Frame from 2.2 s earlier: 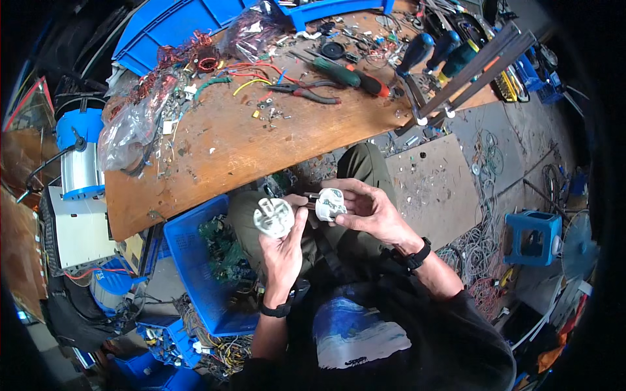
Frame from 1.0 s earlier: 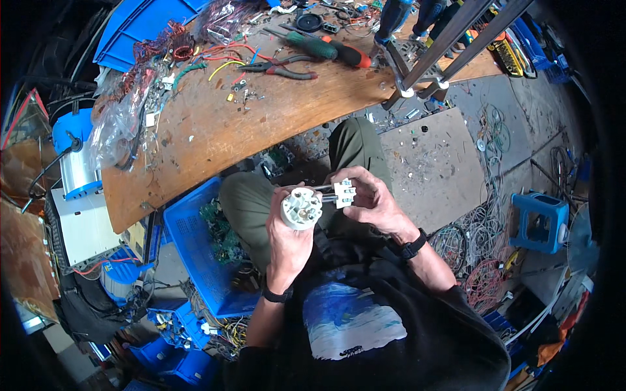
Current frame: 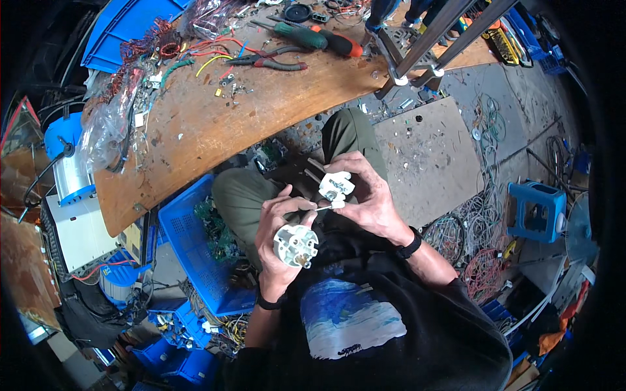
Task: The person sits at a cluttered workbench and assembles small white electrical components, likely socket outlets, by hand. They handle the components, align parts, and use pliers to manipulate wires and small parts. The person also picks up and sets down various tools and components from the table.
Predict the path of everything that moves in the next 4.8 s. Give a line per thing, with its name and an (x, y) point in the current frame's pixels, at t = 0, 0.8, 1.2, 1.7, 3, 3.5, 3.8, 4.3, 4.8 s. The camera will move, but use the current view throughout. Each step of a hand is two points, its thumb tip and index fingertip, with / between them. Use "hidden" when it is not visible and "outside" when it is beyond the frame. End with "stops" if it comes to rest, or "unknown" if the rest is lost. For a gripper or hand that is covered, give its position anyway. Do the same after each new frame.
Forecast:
round white socket insert: (295, 245) (271, 238) (289, 241) (278, 239) (315, 243) (308, 224) (337, 228) (318, 226) (291, 205)
white plug insert with metal prongs: (335, 186) (325, 183) (333, 177) (331, 182) (331, 187) (339, 191) (348, 195) (343, 185) (330, 184)
metal pin with small white plastic end: (330, 206) (312, 204) (320, 202) (313, 205) (318, 206) (329, 207) (330, 205) (333, 202) hidden
left hand: (317, 214)/(304, 219) (295, 212)/(286, 202) (306, 214)/(300, 213) (298, 211)/(292, 204) (324, 210)/(306, 221) (320, 214)/(315, 204) (332, 221)/(329, 213) (330, 218)/(329, 216) (311, 197)/(314, 188)
right hand: (326, 207)/(327, 170) (328, 205)/(322, 164) (330, 197)/(340, 162) (339, 193)/(343, 173) (344, 174)/(328, 166) (328, 192)/(338, 182) (328, 196)/(347, 187) (325, 180)/(339, 179) (335, 164)/(323, 150)

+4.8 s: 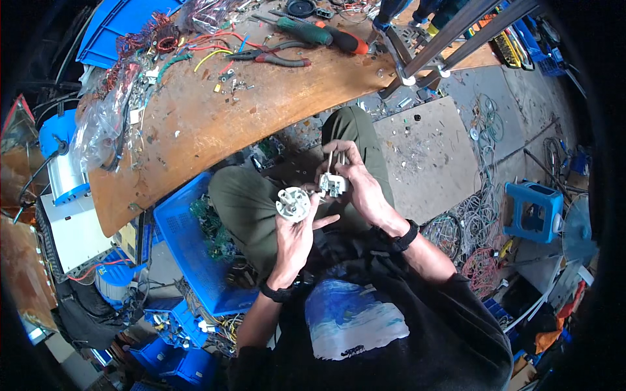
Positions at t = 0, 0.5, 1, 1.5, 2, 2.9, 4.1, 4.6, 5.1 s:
round white socket insert: (292, 204) (298, 197) (318, 203) (309, 201) (284, 201) (304, 219) (294, 217) (293, 215) (295, 228)
white plug insert with metal prongs: (333, 184) (340, 183) (340, 184) (338, 191) (339, 191) (344, 191) (334, 192) (336, 188) (336, 186)
metal pin with small white plastic end: hidden hidden hidden hidden (319, 227) (334, 192) hidden hidden hidden
left hand: (313, 197)/(316, 187) (327, 196)/(328, 195) (323, 204)/(319, 191) (333, 207)/(333, 203) (314, 213)/(302, 214) (333, 209)/(319, 191) (327, 204)/(309, 188) (325, 203)/(314, 183) (324, 206)/(307, 197)
right hand: (339, 163)/(326, 149) (346, 159)/(330, 163) (340, 158)/(333, 182) (330, 167)/(334, 194) (332, 169)/(327, 185) (345, 171)/(339, 165) (349, 186)/(331, 158) (344, 202)/(342, 149) (342, 201)/(342, 152)

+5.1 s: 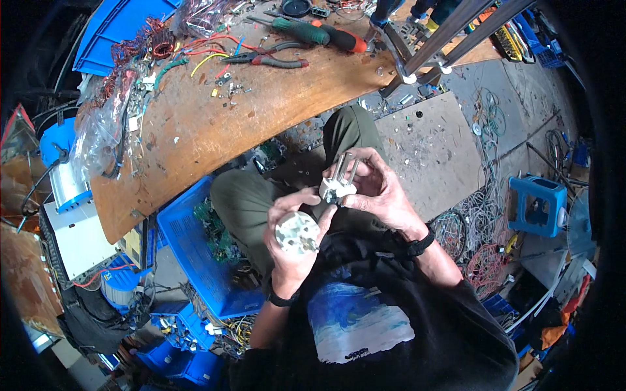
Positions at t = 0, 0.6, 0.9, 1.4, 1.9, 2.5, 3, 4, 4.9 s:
round white socket insert: (296, 233) (323, 237) (313, 234) (304, 212) (301, 214) (295, 196) (292, 196) (294, 191) (299, 196)
white plug insert with metal prongs: (337, 189) (332, 185) (334, 188) (336, 184) (335, 183) (336, 179) (336, 181) (324, 205) (318, 203)
left hand: (326, 209)/(307, 201) (331, 204)/(314, 220) (328, 204)/(309, 215) (326, 197)/(312, 188) (328, 197)/(315, 186) (328, 193)/(318, 179) (332, 193)/(321, 178) (319, 195)/(320, 188) (309, 197)/(302, 190)
right hand: (344, 204)/(343, 153) (343, 197)/(346, 155) (357, 172)/(349, 159) (360, 159)/(350, 161) (359, 160)/(348, 159) (360, 156)/(346, 156) (358, 159)/(353, 161) (337, 223)/(333, 226) (325, 211)/(325, 205)

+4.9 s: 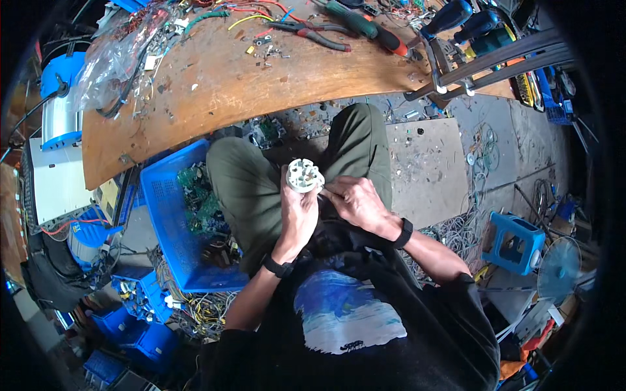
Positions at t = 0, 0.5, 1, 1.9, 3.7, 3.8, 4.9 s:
round white socket insert: (303, 176) (289, 168) (286, 167) (294, 189) (308, 218) (308, 217) (300, 218)
white plug insert with metal prongs: (321, 187) (315, 179) (314, 181) (324, 185) (332, 195) (332, 194) (325, 198)
left hand: (313, 179)/(308, 171) (307, 170)/(309, 166) (308, 172)/(311, 166) (324, 199)/(309, 166) (334, 212)/(321, 180) (333, 212)/(323, 182) (329, 217)/(320, 188)

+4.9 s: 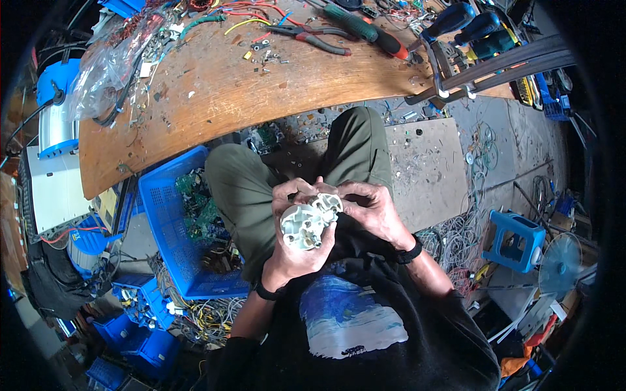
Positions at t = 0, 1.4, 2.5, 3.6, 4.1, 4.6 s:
round white socket insert: (302, 227) (271, 191) (270, 185) (277, 181) stops
white plug insert with metal prongs: (328, 205) (309, 194) (309, 190) (316, 193) stops
left hand: (331, 224)/(322, 196) (296, 193)/(296, 176) (291, 189)/(293, 171) (292, 184)/(303, 181) (282, 181)/(304, 178) (289, 183)/(304, 179)

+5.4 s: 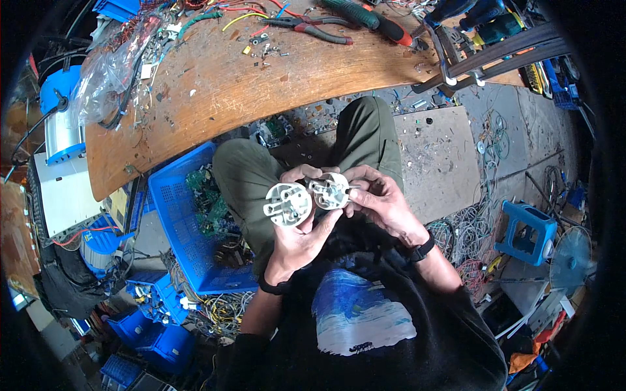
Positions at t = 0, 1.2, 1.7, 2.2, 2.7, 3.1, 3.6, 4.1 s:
round white socket insert: (289, 204) (312, 201) (308, 194) (309, 187) (361, 171) (389, 175) (387, 161) (347, 59)
white plug insert with metal prongs: (331, 192) (343, 191) (348, 190) (357, 183) (357, 188) (389, 194) (388, 179) (349, 88)
left hand: (338, 212)/(314, 169) (349, 211)/(320, 174) (339, 204)/(315, 174) (318, 192)/(324, 204) (350, 211)/(344, 199) (300, 156)/(285, 144) (215, 90)/(200, 85) (223, 95)/(206, 86)
right hand: (352, 191)/(341, 178) (346, 205)/(339, 183) (345, 209)/(341, 184) (345, 200)/(343, 170) (352, 183)/(353, 159) (392, 163)/(385, 164) (394, 157)/(383, 162) (359, 45)/(333, 53)

